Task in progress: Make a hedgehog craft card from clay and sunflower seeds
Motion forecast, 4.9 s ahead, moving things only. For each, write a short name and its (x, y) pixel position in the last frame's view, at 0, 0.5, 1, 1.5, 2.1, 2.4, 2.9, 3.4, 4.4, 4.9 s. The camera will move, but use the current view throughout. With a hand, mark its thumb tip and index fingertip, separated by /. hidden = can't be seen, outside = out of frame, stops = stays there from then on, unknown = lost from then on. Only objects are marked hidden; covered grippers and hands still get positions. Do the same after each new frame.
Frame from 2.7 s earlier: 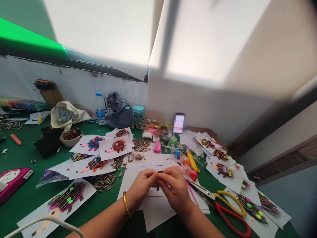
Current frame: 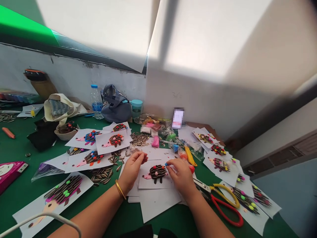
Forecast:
small blue clay ball: (166, 165) (159, 167) stops
left hand: (145, 154)/(147, 155) (149, 159)/(149, 160) (149, 159)/(149, 160) (149, 160)/(150, 161) (149, 160)/(150, 161) (149, 160)/(150, 161) (149, 160)/(150, 161) (149, 160)/(150, 162) (149, 160)/(150, 162) (145, 166)/(145, 163)
right hand: (168, 166)/(167, 165) (162, 167)/(161, 167) (162, 168)/(160, 167) (161, 165)/(159, 162) (163, 165)/(161, 165) (164, 167)/(160, 165) (163, 169)/(157, 163) (162, 168)/(157, 163) (168, 162)/(165, 159) (172, 179)/(170, 177)

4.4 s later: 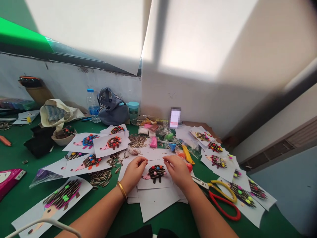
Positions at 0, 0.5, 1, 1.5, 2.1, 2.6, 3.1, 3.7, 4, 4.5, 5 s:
hedgehog card with seeds and clay dots: (156, 173) (156, 173) (153, 175) (152, 173) (159, 174) (160, 172) (209, 147) (211, 153) (213, 156) stops
small blue clay ball: (158, 167) (158, 167) (154, 165) (153, 162) (159, 163) (160, 161) hidden hidden hidden hidden hidden
blank white paper card: (158, 196) (158, 196) (158, 196) (158, 196) (158, 196) (158, 196) (158, 196) (150, 186) (150, 185) (155, 181) (155, 181)
left hand: (147, 161)/(148, 163) (143, 167)/(144, 164) (141, 164)/(141, 165) (142, 162)/(139, 164) (143, 174)/(140, 167) (142, 171)/(141, 168) (144, 174)/(144, 171) (157, 217)/(157, 206) (149, 202)/(152, 205) (146, 196)/(149, 200) (148, 196)/(151, 198)
right hand: (166, 162)/(163, 159) (171, 178)/(168, 177) (174, 175)/(169, 165) (167, 173)/(165, 167) (171, 171)/(171, 175) (172, 171)/(171, 174) (215, 150)/(211, 150) (207, 165)/(212, 155) (166, 207)/(160, 191) (187, 179)/(183, 180) (197, 185)/(196, 178)

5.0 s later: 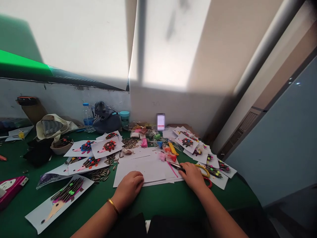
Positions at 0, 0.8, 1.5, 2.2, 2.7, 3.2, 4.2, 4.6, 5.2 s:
black pen: (178, 167) (171, 165) (158, 162) (163, 162) stops
left hand: (142, 182)/(144, 184) (142, 185)/(147, 181) (141, 178)/(143, 168) (140, 178)/(141, 168) stops
right hand: (181, 170)/(180, 166) (173, 168)/(166, 165) (155, 162)/(153, 163) (158, 160)/(158, 162) stops

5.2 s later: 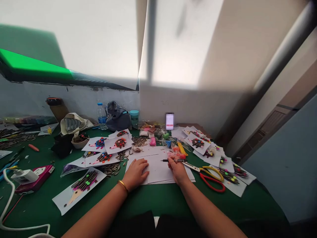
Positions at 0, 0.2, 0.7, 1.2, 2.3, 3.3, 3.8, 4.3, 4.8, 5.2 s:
black pen: (172, 161) (173, 160) (170, 156) (165, 162) (161, 168) (163, 166) (160, 168) (162, 167) (167, 165) (164, 166)
right hand: (168, 157)/(169, 159) (168, 157)/(168, 157) (163, 152)/(162, 149) (159, 161)/(157, 161) (155, 169)/(153, 171) (157, 166)/(155, 169) (155, 169)/(153, 171) (157, 169)/(154, 171) (162, 165)/(159, 167) (158, 166)/(155, 169)

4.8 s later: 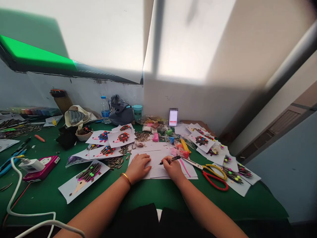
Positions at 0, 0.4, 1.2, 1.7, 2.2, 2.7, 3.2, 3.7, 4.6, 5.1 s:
right hand: (164, 160)/(161, 163) (161, 162)/(158, 164) (161, 162)/(158, 163) (160, 162)/(158, 164) (159, 163)/(157, 165) (161, 161)/(159, 162) (161, 161)/(159, 162) (161, 161)/(159, 162) (163, 160)/(161, 161) (164, 160)/(161, 163)

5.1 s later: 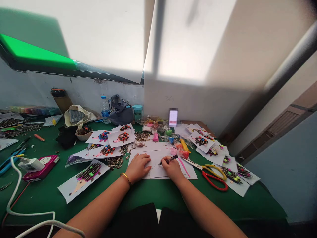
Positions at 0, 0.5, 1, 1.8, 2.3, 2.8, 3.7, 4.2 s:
black pen: (168, 160) (168, 160) (168, 161) (167, 161) (175, 159) (176, 162) (176, 161) (179, 159)
right hand: (163, 160)/(161, 163) (163, 160)/(160, 162) (164, 162)/(162, 165) (162, 160)/(159, 160) (170, 159)/(167, 160) (170, 161)/(167, 165) (171, 162)/(169, 165) (174, 160)/(172, 163)

